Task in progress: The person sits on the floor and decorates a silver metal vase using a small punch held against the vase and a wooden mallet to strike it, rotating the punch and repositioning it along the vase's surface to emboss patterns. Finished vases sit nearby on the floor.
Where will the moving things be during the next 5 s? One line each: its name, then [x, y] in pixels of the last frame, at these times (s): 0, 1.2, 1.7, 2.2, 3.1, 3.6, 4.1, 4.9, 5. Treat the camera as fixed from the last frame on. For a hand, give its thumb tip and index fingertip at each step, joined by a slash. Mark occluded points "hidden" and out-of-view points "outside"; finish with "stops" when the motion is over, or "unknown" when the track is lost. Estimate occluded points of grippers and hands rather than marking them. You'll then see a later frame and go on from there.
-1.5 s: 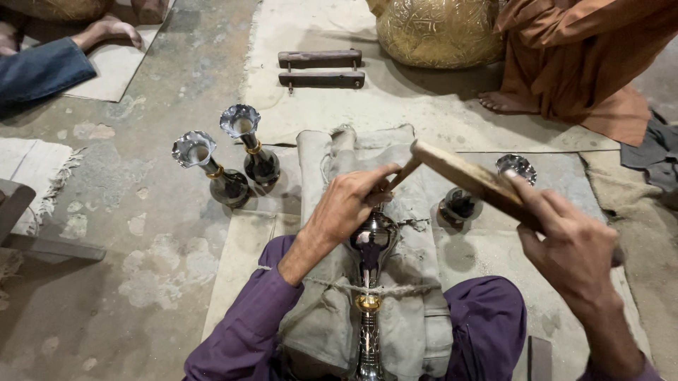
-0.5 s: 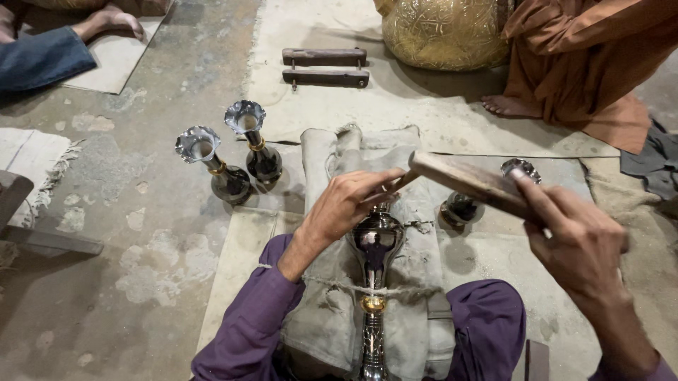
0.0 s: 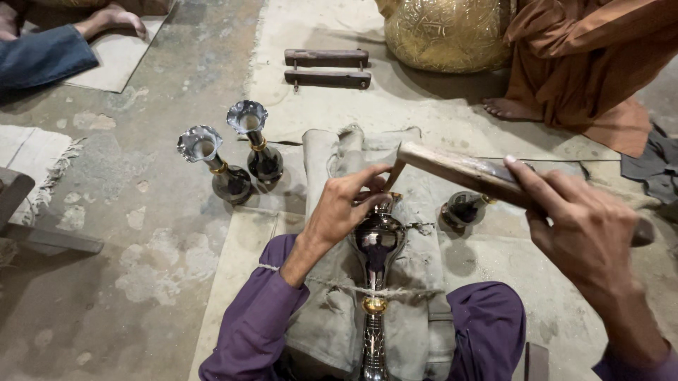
flat wooden mallet: [517, 192] [514, 156] [509, 161] [494, 174] [434, 250] [488, 250] [512, 219] [521, 201] [503, 205]
small metal punch: [391, 180] [385, 180] [378, 178] [365, 173] [333, 219] [410, 186] [417, 190] [413, 185] [412, 184]
left hand: [386, 199]/[391, 165] [380, 200]/[384, 166] [378, 199]/[378, 166] [372, 194]/[367, 162] [341, 253]/[335, 213] [398, 204]/[415, 171] [394, 198]/[420, 177] [391, 193]/[415, 170] [389, 194]/[415, 169]
right hand: [531, 205]/[525, 162] [528, 188]/[532, 136] [522, 177]/[511, 130] [520, 202]/[513, 155] [430, 285]/[426, 230] [437, 283]/[444, 276] [495, 252]/[520, 224] [515, 238]/[536, 192] [525, 236]/[526, 198]

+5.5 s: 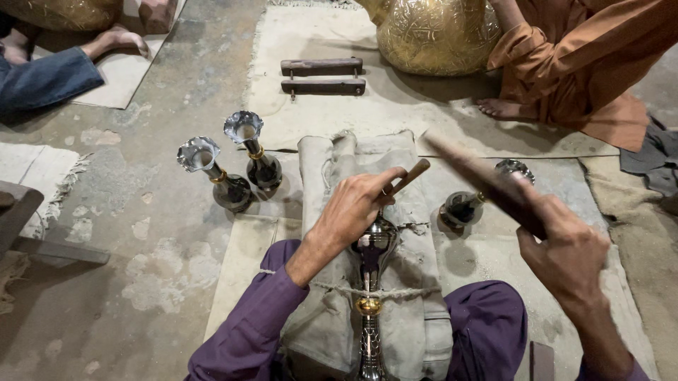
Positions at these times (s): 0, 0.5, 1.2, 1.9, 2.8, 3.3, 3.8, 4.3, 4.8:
flat wooden mallet: [503, 194] [505, 197] [509, 199] [512, 191] [519, 191] [519, 178] [490, 188] [438, 254] [448, 251]
small metal punch: [403, 181] [400, 185] [400, 186] [394, 176] [392, 192] [386, 177] [373, 179] [339, 245] [338, 203]
left hand: [390, 199]/[402, 169] [384, 201]/[403, 167] [391, 200]/[402, 171] [386, 199]/[390, 167] [386, 207]/[399, 179] [384, 200]/[385, 165] [376, 194]/[372, 163] [342, 275]/[346, 241] [348, 230]/[339, 194]
right hand: [529, 225]/[528, 185] [525, 228]/[523, 182] [527, 217]/[519, 177] [529, 208]/[512, 166] [532, 205]/[514, 175] [527, 195]/[512, 155] [519, 212]/[507, 173] [441, 293]/[424, 230] [433, 287]/[427, 244]

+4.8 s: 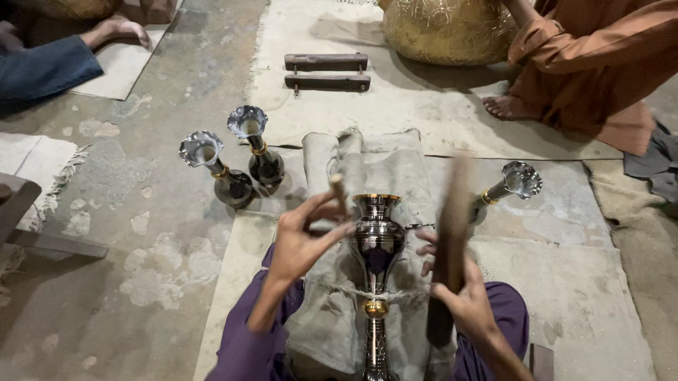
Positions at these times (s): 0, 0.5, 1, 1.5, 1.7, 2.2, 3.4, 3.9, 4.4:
flat wooden mallet: [450, 252] [485, 239] [507, 230] [508, 217] [505, 209] [508, 194] [524, 186] [511, 190] [535, 178]
small metal punch: [341, 201] [410, 191] [416, 194] [410, 186] [408, 184] [404, 180] [398, 181] [397, 174] [401, 190]
left hand: [351, 228]/[343, 192] [393, 204]/[416, 178] [393, 203]/[419, 185] [392, 201]/[411, 173] [395, 200]/[409, 170] [392, 198]/[402, 167] [387, 202]/[397, 169] [389, 198]/[396, 164] [388, 205]/[400, 180]
right hand: [434, 287]/[430, 244] [465, 279]/[475, 259] [498, 258]/[523, 226] [518, 243]/[527, 204] [520, 236]/[523, 190] [519, 223]/[522, 179] [525, 211]/[534, 163] [526, 214]/[519, 160] [542, 213]/[551, 161]

